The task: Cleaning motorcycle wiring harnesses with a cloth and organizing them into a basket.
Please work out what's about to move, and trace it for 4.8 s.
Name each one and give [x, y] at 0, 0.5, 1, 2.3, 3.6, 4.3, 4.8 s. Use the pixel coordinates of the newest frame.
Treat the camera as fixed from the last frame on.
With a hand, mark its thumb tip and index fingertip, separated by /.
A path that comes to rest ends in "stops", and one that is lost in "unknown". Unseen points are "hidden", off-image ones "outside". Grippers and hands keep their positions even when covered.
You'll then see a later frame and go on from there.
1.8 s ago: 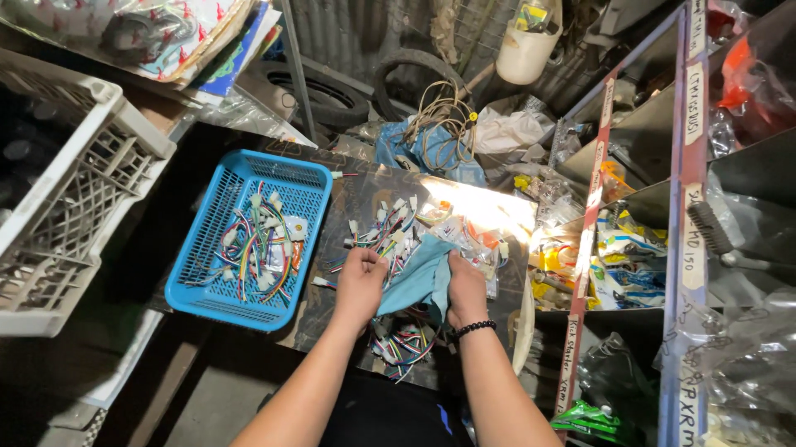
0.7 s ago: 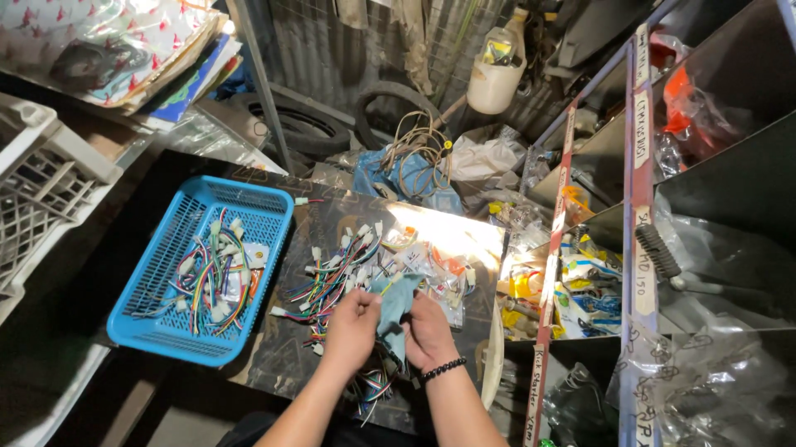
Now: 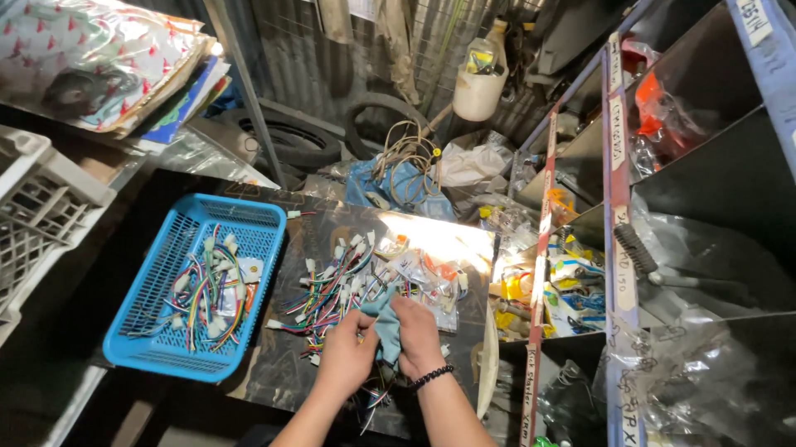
light blue cloth: [386, 320] [390, 327] [392, 322] [401, 305] [403, 296] [407, 297] [399, 305]
yellow-green wire harness with white connector: [369, 323] [369, 327] [374, 319] [380, 309] [390, 295] [392, 296] [381, 297]
left hand: [374, 332]/[372, 333] [373, 329]/[371, 326] [379, 323]/[376, 324] [387, 308]/[384, 312] [393, 304]/[396, 300] [390, 303]/[395, 306] [377, 311]/[381, 310]
right hand: [395, 301]/[384, 303] [393, 302]/[384, 305] [396, 302]/[385, 301] [407, 291]/[404, 289] [409, 278]/[412, 283] [415, 276]/[411, 281] [407, 278]/[405, 286]

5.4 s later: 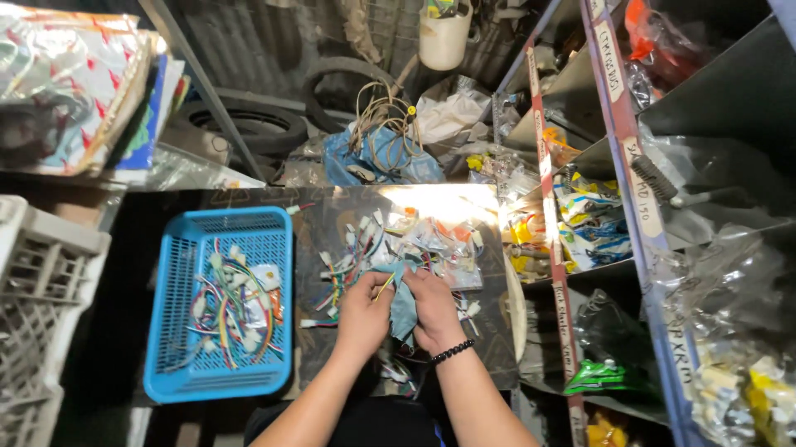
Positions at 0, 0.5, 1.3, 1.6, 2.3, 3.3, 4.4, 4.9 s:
light blue cloth: [402, 298] [355, 296] [329, 305] [324, 309] [320, 305] [327, 303] [317, 300] [319, 299]
yellow-green wire harness with white connector: [386, 284] [340, 284] [320, 297] [316, 303] [315, 298] [313, 294] [314, 290] [311, 287]
left hand: [390, 290]/[397, 282] [340, 291]/[353, 279] [321, 306]/[332, 295] [316, 313]/[329, 302] [314, 309]/[326, 301] [308, 305]/[321, 303] [308, 300]/[316, 305] [306, 296]/[312, 303]
right hand: [403, 267]/[398, 271] [364, 264]/[359, 269] [339, 278]/[331, 279] [337, 283]/[328, 284] [330, 282]/[324, 279] [331, 293]/[327, 286] [320, 279]/[312, 285] [328, 281]/[325, 286]

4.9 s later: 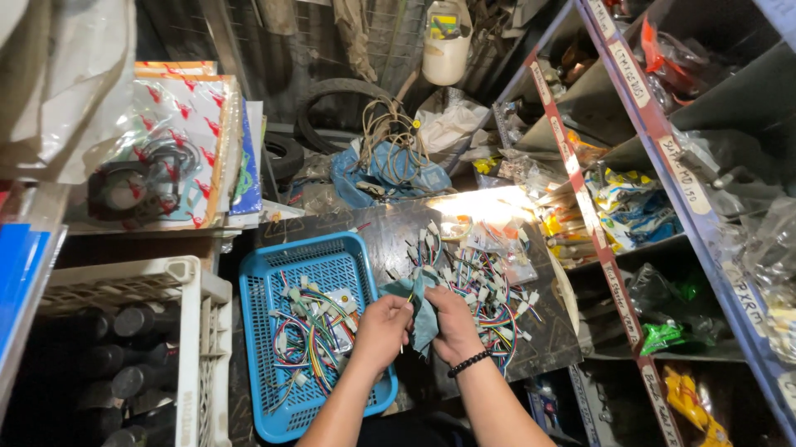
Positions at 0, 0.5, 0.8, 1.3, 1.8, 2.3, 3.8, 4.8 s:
right hand: [426, 291]/[424, 297] [427, 290]/[422, 295] [428, 291]/[422, 293] [427, 293]/[420, 293] [419, 294]/[419, 298] [417, 296]/[410, 295] [404, 291]/[409, 296] [423, 291]/[419, 293]

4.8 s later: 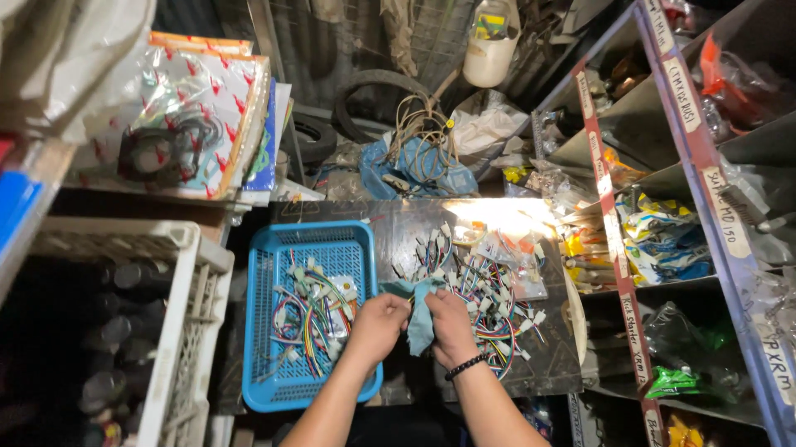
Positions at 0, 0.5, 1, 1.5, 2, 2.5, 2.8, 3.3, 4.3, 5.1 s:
light blue cloth: [418, 312] [455, 326] [500, 322] [505, 315] [493, 312] [491, 309] [480, 310] [475, 310] [474, 302] [481, 309]
yellow-green wire harness with white connector: [410, 300] [440, 313] [478, 311] [475, 314] [478, 306] [478, 308] [468, 307] [461, 305] [465, 312] [466, 308]
left hand: [404, 310]/[410, 312] [439, 322]/[443, 323] [479, 325]/[478, 323] [478, 320]/[478, 320] [478, 319]/[477, 318] [477, 324]/[480, 327] [467, 323]/[470, 324] [463, 317]/[461, 316] [474, 320]/[475, 318] [470, 318]/[471, 321]
right hand: [420, 294]/[417, 295] [453, 303]/[459, 311] [497, 298]/[497, 302] [498, 296]/[500, 303] [493, 293]/[493, 297] [498, 299]/[487, 295] [485, 296]/[482, 300] [474, 293]/[481, 300] [476, 305]/[475, 306] [482, 297]/[487, 304]

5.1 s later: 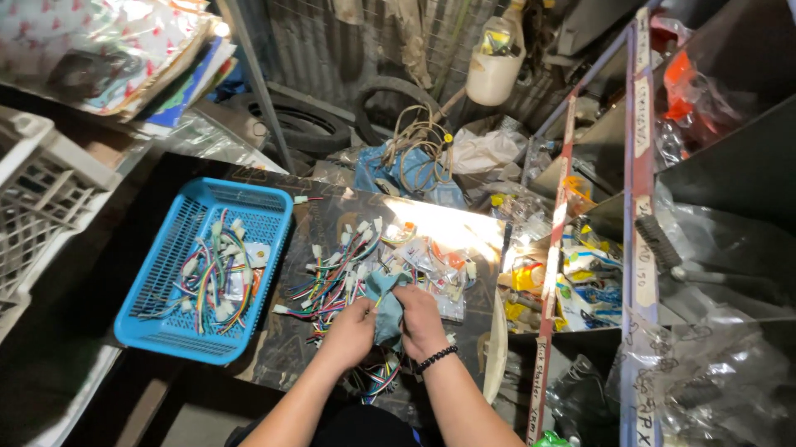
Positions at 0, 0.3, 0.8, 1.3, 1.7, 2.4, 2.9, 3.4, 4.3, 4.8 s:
light blue cloth: [387, 304] [385, 304] [385, 303] [394, 305] [393, 301] [398, 292] [405, 296] [408, 284] stops
yellow-green wire harness with white connector: [377, 302] [376, 300] [374, 303] [384, 303] [387, 301] [394, 301] [401, 284] [400, 297] [393, 311] [393, 307]
left hand: [375, 312]/[381, 318] [373, 312]/[381, 319] [373, 311]/[378, 317] [384, 307]/[392, 318] [382, 307]/[391, 306] [392, 308]/[397, 312] [390, 301]/[397, 312] [393, 311]/[399, 319] [396, 317]/[398, 321] [395, 316]/[395, 310]
right hand: [393, 292]/[393, 300] [398, 286]/[400, 295] [390, 287]/[395, 293] [392, 287]/[392, 290] [398, 287]/[396, 288] [404, 290]/[400, 286] [416, 288]/[404, 282] [411, 278]/[408, 268] [416, 283]/[413, 274] [418, 274]/[409, 273]

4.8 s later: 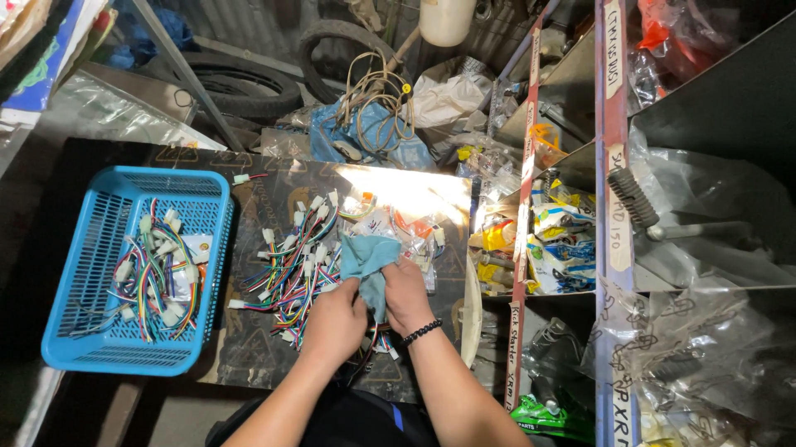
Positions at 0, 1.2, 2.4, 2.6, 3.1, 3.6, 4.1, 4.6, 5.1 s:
light blue cloth: [371, 267] [376, 274] [365, 279] [364, 277] [360, 283] stops
yellow-green wire harness with white connector: [357, 292] [364, 268] [360, 255] [360, 258] [353, 255] [353, 255] [353, 259] stops
left hand: [359, 303]/[360, 294] [356, 289]/[367, 294] [349, 281]/[353, 284] [350, 280]/[362, 295] [349, 288]/[350, 281] [347, 286]/[350, 280] [347, 287]/[349, 281] [348, 290]/[351, 282] [351, 285]/[358, 293]
right hand: [381, 253]/[371, 252] [378, 261]/[375, 256] [363, 269]/[361, 266] [360, 272]/[360, 268] [351, 269]/[353, 267] [354, 273]/[353, 266] [355, 274]/[357, 264] [357, 274]/[361, 267] [364, 272]/[356, 269]

